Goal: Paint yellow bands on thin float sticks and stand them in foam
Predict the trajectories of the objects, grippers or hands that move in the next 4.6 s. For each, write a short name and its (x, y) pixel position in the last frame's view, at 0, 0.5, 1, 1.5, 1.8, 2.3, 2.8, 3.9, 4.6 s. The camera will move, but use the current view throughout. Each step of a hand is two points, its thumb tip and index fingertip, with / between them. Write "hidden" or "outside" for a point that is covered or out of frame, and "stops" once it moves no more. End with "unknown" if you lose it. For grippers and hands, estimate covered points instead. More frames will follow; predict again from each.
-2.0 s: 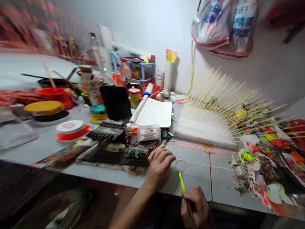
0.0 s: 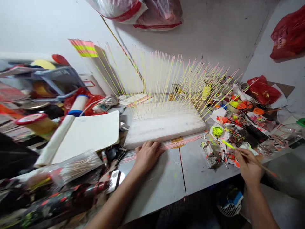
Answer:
paintbrush with yellow tip: (248, 157) (233, 131) (236, 131) (238, 136) (241, 138) (243, 141) (245, 145) (233, 179) (218, 179)
thin float stick: hidden hidden hidden hidden (166, 145) (169, 171) (167, 173) (173, 163) (171, 162)
left hand: (162, 148)/(161, 147) (159, 147)/(157, 149) (159, 146)/(159, 149) (159, 147)/(160, 147) (160, 146)/(161, 147) (155, 174)/(162, 173) (151, 178)/(158, 177) (159, 168)/(163, 168) (159, 167)/(162, 167)
right hand: (235, 152)/(236, 150) (220, 124)/(223, 127) (225, 123)/(227, 127) (224, 131)/(222, 132) (227, 133)/(225, 135) unknown

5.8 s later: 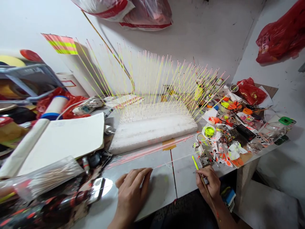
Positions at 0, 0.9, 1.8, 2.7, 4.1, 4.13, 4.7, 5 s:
paintbrush with yellow tip: (203, 183) (201, 181) (192, 186) (185, 192) (176, 195) (176, 196) (179, 195) (169, 200)
thin float stick: (161, 166) (159, 167) (158, 169) (158, 168) (157, 170) stops
left hand: (149, 172)/(152, 171) (148, 173)/(152, 172) (148, 173)/(152, 172) (147, 174)/(152, 173) (146, 175)/(152, 174) (146, 175)/(152, 174) (145, 176)/(151, 174) (142, 177)/(150, 175)
right hand: (199, 173)/(197, 173) (198, 172)/(195, 172) (188, 177)/(185, 177) (181, 183)/(178, 183) (172, 186)/(168, 187) (172, 186)/(168, 187) (174, 189)/(171, 189) (165, 193)/(161, 194)

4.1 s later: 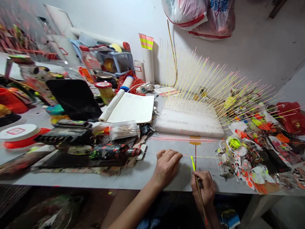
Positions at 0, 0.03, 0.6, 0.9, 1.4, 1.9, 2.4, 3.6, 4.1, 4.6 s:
paintbrush with yellow tip: (198, 185) (198, 185) (200, 187) (192, 186) (190, 184) (191, 187) (181, 186) (177, 187) (172, 184) (175, 183)
left hand: (179, 156)/(182, 157) (178, 156)/(182, 157) (178, 156)/(182, 157) (176, 156)/(181, 157) (176, 156)/(181, 158) (175, 156)/(179, 158) (160, 155)/(166, 156) (159, 156)/(166, 157) stops
right hand: (195, 176)/(193, 175) (195, 176)/(193, 175) (196, 179)/(195, 178) (189, 179)/(187, 177) (188, 177)/(186, 175) (189, 181)/(186, 180) (179, 178)/(176, 177) (175, 181)/(172, 179) (170, 176)/(167, 175) (172, 177)/(170, 175)

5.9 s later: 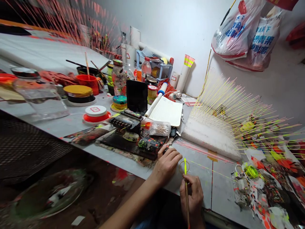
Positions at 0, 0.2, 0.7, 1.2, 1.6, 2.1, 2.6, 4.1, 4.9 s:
paintbrush with yellow tip: (186, 189) (187, 189) (189, 194) (215, 217) (242, 217) (247, 215) (243, 219) outside (286, 189)
thin float stick: (206, 169) (206, 168) (209, 168) (234, 167) (265, 176) (246, 162) hidden hidden hidden
left hand: (178, 158)/(183, 159) (178, 158)/(183, 159) (177, 157)/(183, 159) (198, 156)/(201, 158) (233, 157)/(232, 158) (232, 153)/(231, 154) (227, 154)/(227, 152) (202, 150)/(203, 152) (202, 149)/(201, 152)
right hand: (186, 181)/(183, 178) (187, 182)/(184, 179) (188, 189)/(185, 186) (219, 215)/(216, 220) (241, 213)/(240, 214) (245, 211)/(245, 211) (239, 208)/(241, 207) (269, 215)/(270, 215) (273, 176)/(271, 178)

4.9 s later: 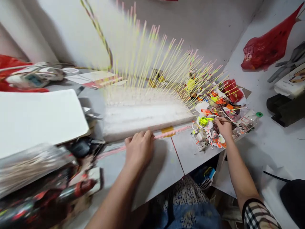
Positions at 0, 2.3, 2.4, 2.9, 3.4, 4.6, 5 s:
paintbrush with yellow tip: (223, 122) hidden (231, 143) (217, 156) (212, 157) (207, 157) (208, 157)
thin float stick: hidden (163, 160) (159, 157) (167, 150) stops
left hand: (151, 137)/(153, 139) (144, 167)/(153, 166) (144, 164)/(152, 162) (155, 156)/(159, 154) (151, 159)/(155, 156) (155, 156)/(157, 154) (154, 156)/(157, 154)

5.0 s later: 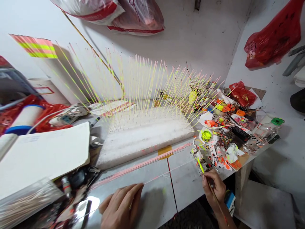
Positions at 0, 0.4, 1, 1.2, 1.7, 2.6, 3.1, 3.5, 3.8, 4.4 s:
paintbrush with yellow tip: (210, 186) (202, 193) (203, 191) (203, 192) (193, 198) (190, 202) (184, 202) (188, 199) (180, 209) (179, 207)
left hand: (139, 190)/(143, 186) (138, 190)/(142, 187) (139, 190)/(143, 187) (138, 190)/(143, 187) (138, 190)/(143, 188) (137, 192)/(142, 189) (136, 194)/(142, 190) (136, 195)/(143, 190) (134, 195)/(142, 191) (134, 196)/(142, 193)
right hand: (204, 177)/(203, 178) (196, 182)/(194, 183) (197, 181)/(195, 181) (196, 182)/(195, 183) (188, 187)/(186, 189) (185, 192)/(183, 195) (180, 193)/(177, 195) (183, 192)/(181, 193) (176, 201)/(172, 203) (173, 198)/(170, 200)

